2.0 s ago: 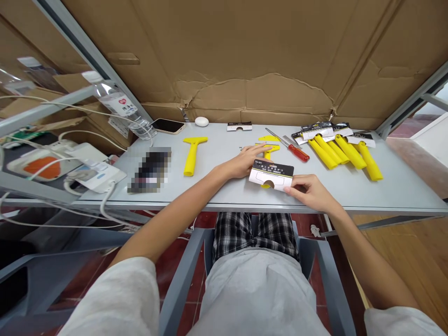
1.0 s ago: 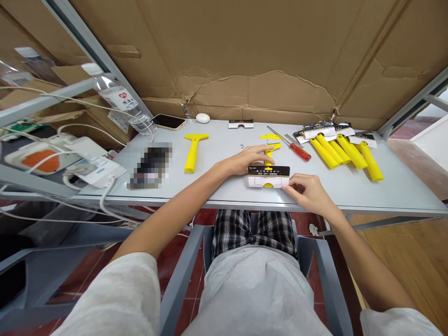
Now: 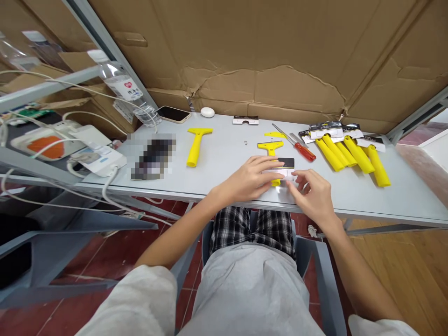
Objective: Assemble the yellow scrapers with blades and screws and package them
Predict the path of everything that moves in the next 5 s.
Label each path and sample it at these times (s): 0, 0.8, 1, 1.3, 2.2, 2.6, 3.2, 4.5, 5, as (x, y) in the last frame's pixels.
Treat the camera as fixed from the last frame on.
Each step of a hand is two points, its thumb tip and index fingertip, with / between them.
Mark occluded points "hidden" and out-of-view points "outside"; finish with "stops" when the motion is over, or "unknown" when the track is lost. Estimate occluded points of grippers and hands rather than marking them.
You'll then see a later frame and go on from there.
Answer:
black and white packaging card: (282, 168) (284, 168) (284, 167) (281, 165) (276, 154) (273, 145) stops
yellow scraper: (273, 162) (273, 159) (272, 159) (277, 174) (278, 176) (275, 165) stops
left hand: (269, 179)/(284, 179) (270, 182)/(286, 176) (271, 181)/(284, 175) (268, 175)/(281, 171) (265, 160)/(274, 157) (262, 151)/(270, 148) (258, 162)/(258, 151) (256, 172)/(256, 161) (256, 173)/(256, 162)
right hand: (288, 181)/(289, 176) (276, 181)/(282, 179) (277, 183)/(283, 182) (281, 192)/(285, 192) (287, 201)/(287, 196) (277, 185)/(281, 181) (290, 171)/(291, 158) (288, 178)/(288, 165) (288, 179)/(288, 167)

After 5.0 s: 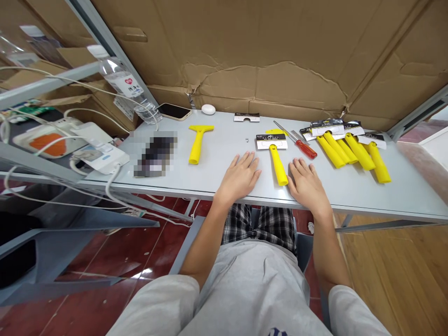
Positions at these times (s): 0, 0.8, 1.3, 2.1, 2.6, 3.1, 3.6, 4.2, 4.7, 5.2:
black and white packaging card: (272, 141) (272, 141) (269, 141) (327, 120) (338, 124) stops
yellow scraper: (277, 162) (277, 162) (278, 165) (339, 143) (352, 145) stops
yellow scraper: (197, 144) (197, 144) (197, 144) (197, 144) (197, 144) (197, 144) (197, 144) (197, 144) (201, 136) (220, 166)
left hand: (258, 170)/(257, 159) (258, 170)/(257, 159) (258, 170)/(258, 159) (257, 170)/(257, 160) (257, 170)/(257, 160) (258, 170)/(258, 160) (258, 170)/(258, 160) (257, 170)/(258, 159) (208, 148)/(208, 143) (221, 178)/(225, 171)
right hand: (289, 176)/(289, 165) (292, 173)/(287, 167) (268, 150)/(274, 148) (331, 134)/(331, 125) (339, 136)/(342, 127) (272, 168)/(274, 151) (275, 167)/(280, 154) stops

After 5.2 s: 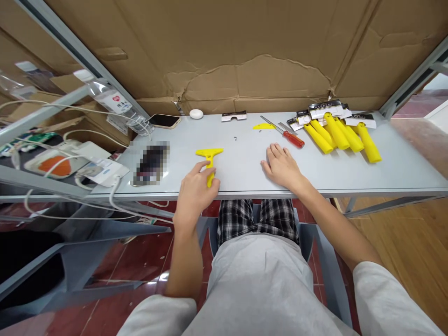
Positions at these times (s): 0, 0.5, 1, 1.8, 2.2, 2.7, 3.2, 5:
yellow scraper: (210, 166) (257, 158) (256, 163) stops
red-handled screwdriver: (284, 133) (284, 133) (284, 133) (296, 132) (289, 132) (283, 131) stops
metal scraper blade: (284, 127) (284, 127) (284, 127) (284, 127) (283, 130) (274, 135) stops
left hand: (213, 178)/(217, 170) (260, 172)/(263, 166) (242, 159)/(243, 156) (238, 166)/(241, 164) (238, 167)/(241, 164) (233, 159)/(236, 151) (197, 153)/(194, 148) (212, 124)/(224, 128)
right hand: (264, 162)/(268, 149) (265, 162)/(268, 148) (278, 146)/(280, 146) (309, 136)/(306, 138) (294, 141)/(288, 139) (287, 140)/(278, 134) (288, 144)/(277, 135) (283, 133)/(281, 126)

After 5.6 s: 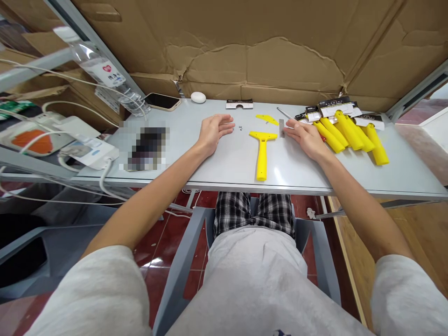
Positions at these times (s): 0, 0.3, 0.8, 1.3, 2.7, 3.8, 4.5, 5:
metal scraper blade: (281, 128) (281, 128) (285, 128) (288, 124) (273, 111) (263, 125) (263, 134) (262, 133)
left hand: (223, 109)/(230, 118) (240, 97)/(234, 102) (238, 116)/(239, 113) (243, 115)/(244, 114) (268, 127)/(262, 127) (249, 128)/(252, 118) (250, 137)/(253, 130) (251, 137)/(254, 135)
right hand: (290, 122)/(284, 121) (282, 116)/(283, 117) (284, 133)/(287, 120) (285, 127)/(289, 123) (262, 114)/(267, 115) (269, 131)/(275, 124) (269, 139)/(272, 134) (269, 139)/(271, 135)

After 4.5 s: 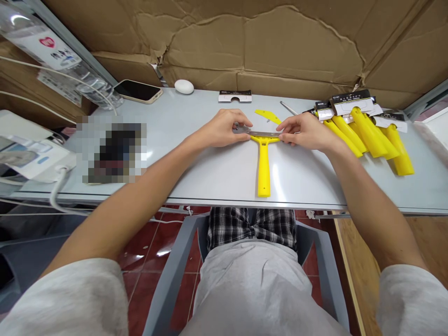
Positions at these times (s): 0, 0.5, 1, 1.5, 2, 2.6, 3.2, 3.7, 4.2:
yellow plastic clamp plate: (268, 116) (268, 116) (268, 116) (268, 116) (268, 116) (268, 116) (268, 116) (271, 116) (280, 118)
left hand: (249, 138)/(252, 129) (250, 137)/(253, 135) (252, 138)/(252, 137) (250, 137)/(253, 135) (248, 135)/(253, 132) (247, 134)/(252, 130) (229, 113)/(237, 105) (229, 123)/(236, 125) (231, 119)/(238, 116)
right hand: (272, 142)/(275, 134) (272, 142)/(274, 136) (270, 145)/(272, 134) (269, 143)/(271, 137) (271, 141)/(271, 135) (272, 141)/(273, 132) (283, 121)/(279, 107) (281, 128)/(277, 129) (281, 125)/(285, 119)

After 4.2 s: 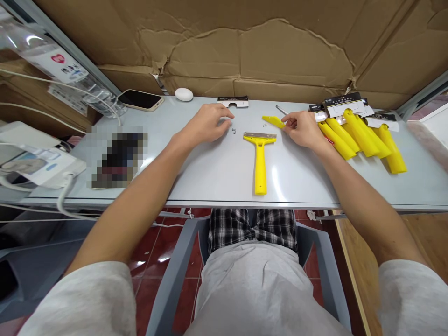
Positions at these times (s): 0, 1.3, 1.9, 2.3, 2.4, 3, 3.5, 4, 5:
yellow plastic clamp plate: (274, 121) (260, 127) (257, 129) (257, 126) (259, 127) (260, 134) (261, 136) stops
left hand: (229, 123)/(236, 121) (250, 115)/(250, 127) (260, 126)/(254, 115) (252, 124)/(247, 117) (252, 129)/(248, 119) (245, 133)/(249, 131) (247, 137)/(250, 134) (245, 138)/(252, 135) (243, 141)/(251, 141)
right hand: (277, 128)/(281, 122) (266, 126)/(274, 125) (260, 131)/(259, 125) (264, 134)/(269, 127) (266, 132)/(271, 126) (271, 137)/(271, 133) (271, 141)/(272, 134) (276, 140)/(270, 135) (278, 136)/(267, 138)

